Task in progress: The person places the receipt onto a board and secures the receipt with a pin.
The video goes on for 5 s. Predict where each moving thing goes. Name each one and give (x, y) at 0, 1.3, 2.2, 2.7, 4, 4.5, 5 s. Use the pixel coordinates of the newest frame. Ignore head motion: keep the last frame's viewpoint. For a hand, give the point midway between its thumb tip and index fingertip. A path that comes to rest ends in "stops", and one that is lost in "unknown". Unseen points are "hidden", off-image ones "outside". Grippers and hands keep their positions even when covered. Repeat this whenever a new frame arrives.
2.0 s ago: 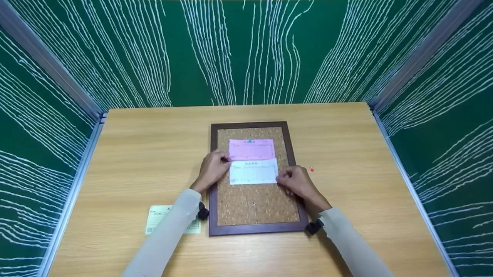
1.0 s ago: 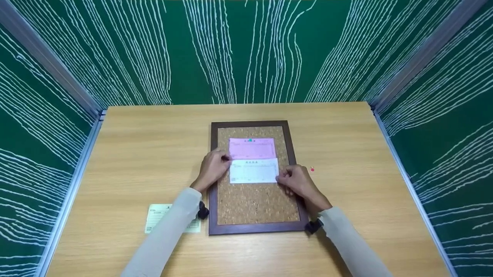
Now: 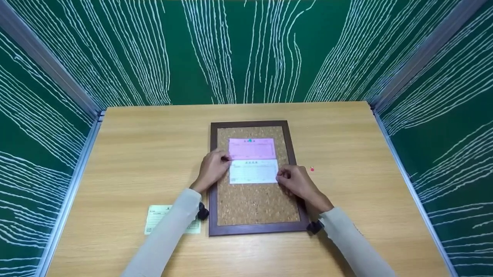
left hand: (240, 160) (241, 160) (242, 160) (244, 164) (243, 168) stops
right hand: (287, 176) (305, 158) (311, 157) (314, 158) (324, 163) (322, 165) (321, 168)

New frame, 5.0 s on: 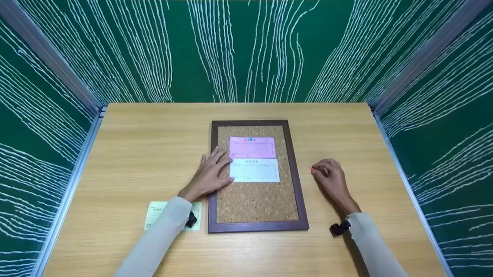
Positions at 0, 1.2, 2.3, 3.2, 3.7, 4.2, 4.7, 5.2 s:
red push pin: (312, 168) (312, 168) (312, 167) (305, 160) (298, 159) (291, 158) (284, 157) (280, 155)
right hand: (321, 167) (323, 168) (325, 164) (315, 158) (309, 157) (301, 156) (294, 155) (290, 154)

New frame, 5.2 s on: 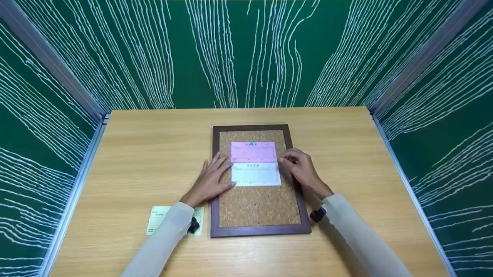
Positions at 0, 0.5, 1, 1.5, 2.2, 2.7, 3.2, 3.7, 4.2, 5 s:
red push pin: (280, 159) (276, 159) (271, 160) (267, 161) (263, 161) (259, 160) (257, 161) stops
right hand: (290, 158) (285, 158) (281, 159) (276, 161) (272, 160) (268, 159) stops

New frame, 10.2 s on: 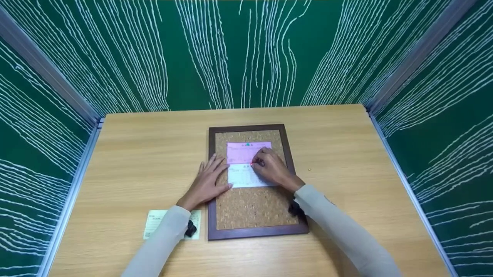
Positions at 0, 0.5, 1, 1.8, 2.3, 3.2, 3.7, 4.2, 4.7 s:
right hand: (263, 163) (269, 160) (273, 161) (281, 162) (285, 163) (292, 160) (295, 159) stops

